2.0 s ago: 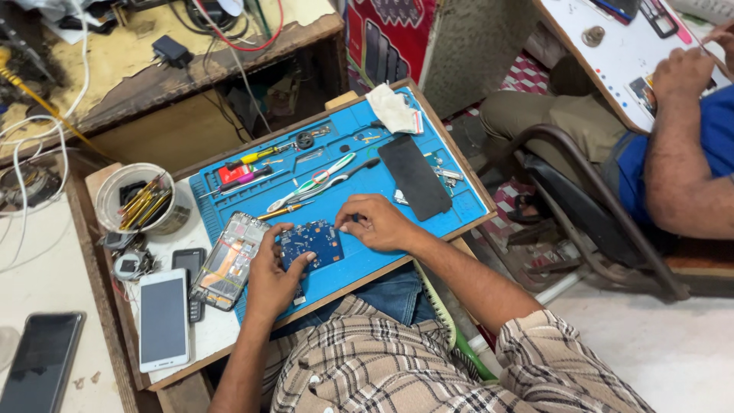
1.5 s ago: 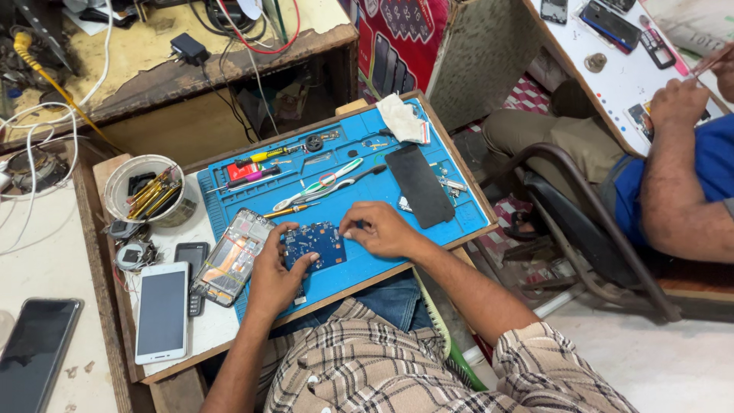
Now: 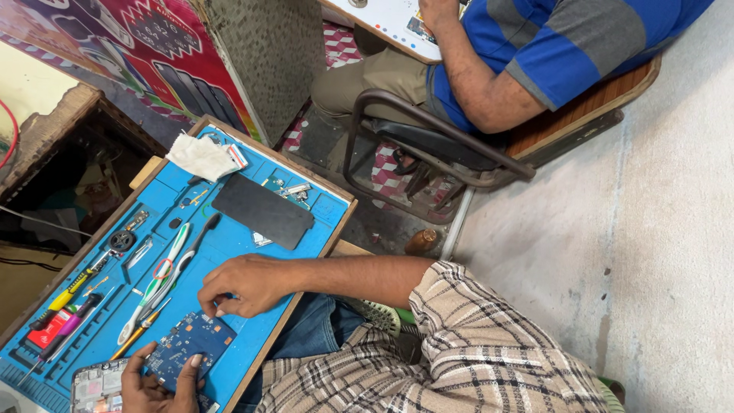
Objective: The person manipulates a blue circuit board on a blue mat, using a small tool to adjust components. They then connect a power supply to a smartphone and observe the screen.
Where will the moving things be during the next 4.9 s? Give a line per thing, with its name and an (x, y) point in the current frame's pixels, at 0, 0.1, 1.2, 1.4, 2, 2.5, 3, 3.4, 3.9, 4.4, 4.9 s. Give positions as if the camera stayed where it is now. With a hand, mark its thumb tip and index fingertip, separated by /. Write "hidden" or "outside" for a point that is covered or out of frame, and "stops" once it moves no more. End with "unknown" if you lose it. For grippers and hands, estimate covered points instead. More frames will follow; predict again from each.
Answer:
blue circuit board: (192, 349) (191, 349) (182, 348) (187, 351) (181, 343) (181, 343) (182, 343) (182, 342) (185, 342) (178, 337) (181, 338)
left hand: (189, 356)/(150, 346) (189, 356)/(149, 347) (187, 356)/(144, 343) (193, 362)/(152, 347) (188, 352)/(143, 338) (187, 351)/(143, 337) (188, 350)/(143, 338) (190, 350)/(145, 337) (191, 351)/(146, 338) (191, 346)/(145, 332) (190, 346)/(148, 332)
right hand: (222, 315)/(214, 318) (221, 314)/(213, 317) (211, 314)/(202, 316) (212, 315)/(203, 313) (207, 305)/(203, 303) (210, 305)/(205, 306) (210, 305)/(205, 306) (209, 307)/(205, 307) (212, 306)/(207, 306) stops

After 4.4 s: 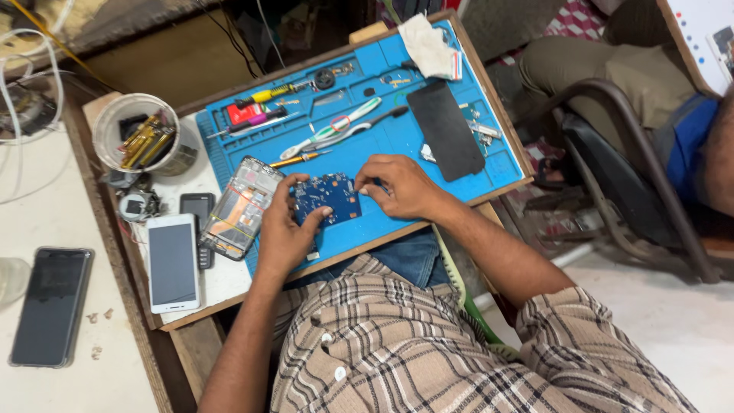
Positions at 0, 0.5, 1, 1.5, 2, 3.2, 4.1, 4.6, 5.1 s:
small thin metal tool: (358, 192) (358, 191) (361, 187) (357, 192) hidden (361, 195) (369, 165) (365, 171) (362, 178)
right hand: (363, 190)/(361, 186) (366, 188)/(360, 184) (366, 189)/(361, 184) (364, 192)/(360, 187) (371, 194)/(368, 190) (365, 191)/(363, 189) (374, 170)/(365, 154) (372, 174)/(366, 169) (371, 180)/(365, 175)

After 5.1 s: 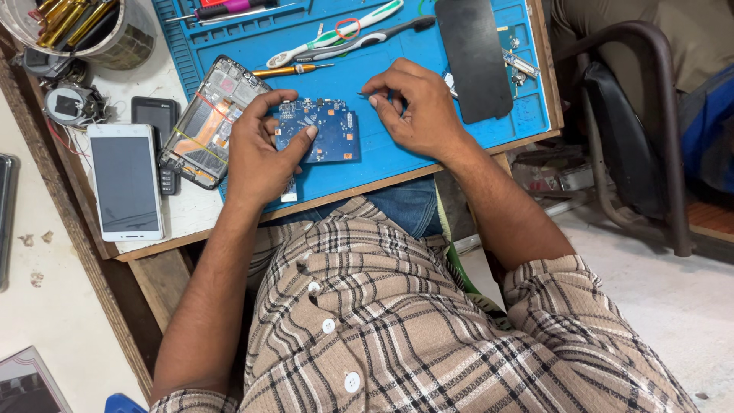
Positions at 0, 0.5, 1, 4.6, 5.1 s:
blue circuit board: (319, 132) (316, 129) (324, 125) (339, 141) (354, 166)
left hand: (312, 133)/(293, 96) (311, 131)/(292, 93) (318, 127)/(297, 90) (322, 163)/(328, 122) (338, 176)/(339, 139)

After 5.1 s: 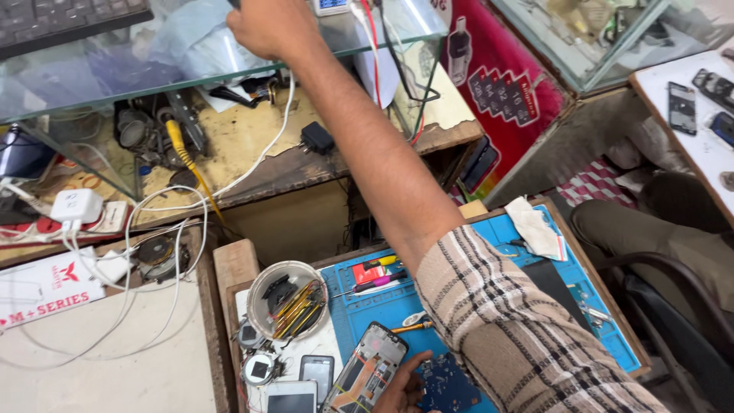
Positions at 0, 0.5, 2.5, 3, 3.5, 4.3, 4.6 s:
blue circuit board: (446, 384) (458, 375) (455, 381) (442, 386) (446, 380) (421, 348) (421, 348)
left hand: (435, 398)/(426, 356) (436, 383)/(435, 351) (447, 403)/(434, 352) (434, 403)/(421, 356) (426, 409)/(410, 352) (412, 388)/(387, 327) (412, 387)/(385, 329)
right hand: (234, 17)/(247, 10) (232, 14)/(245, 14) (222, 26)/(241, 38) (214, 10)/outside unknown

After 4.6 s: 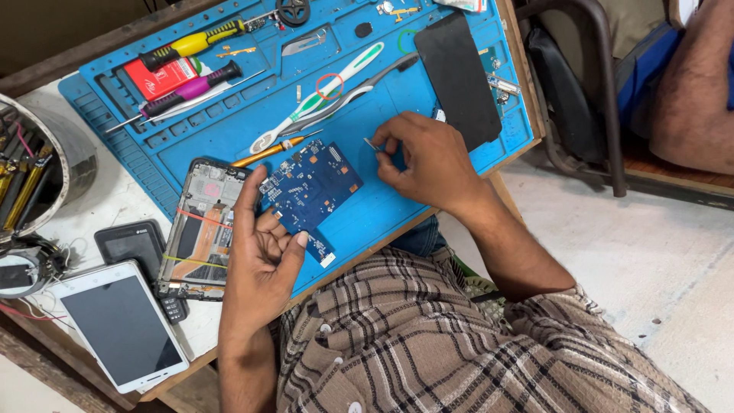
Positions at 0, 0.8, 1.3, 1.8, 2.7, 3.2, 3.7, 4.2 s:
blue circuit board: (311, 187) (309, 189) (315, 194) (313, 193) (341, 216) (345, 205) (339, 202) (341, 201)
small thin metal tool: (372, 145) (365, 151) (344, 152) (357, 153) (380, 165) (376, 174) (370, 171) (371, 171)
left hand: (302, 236)/(256, 168) (301, 237)/(254, 170) (308, 229)/(262, 172) (305, 227)/(276, 176) (360, 243)/(295, 192) (366, 234)/(300, 185) (364, 229)/(296, 180) (363, 227)/(298, 176)
right hand: (381, 160)/(379, 143) (379, 161)/(360, 142) (355, 155)/(343, 145) (365, 155)/(354, 151) (389, 164)/(382, 163) (386, 172)/(378, 172) (381, 168)/(373, 169) (381, 168)/(372, 170)

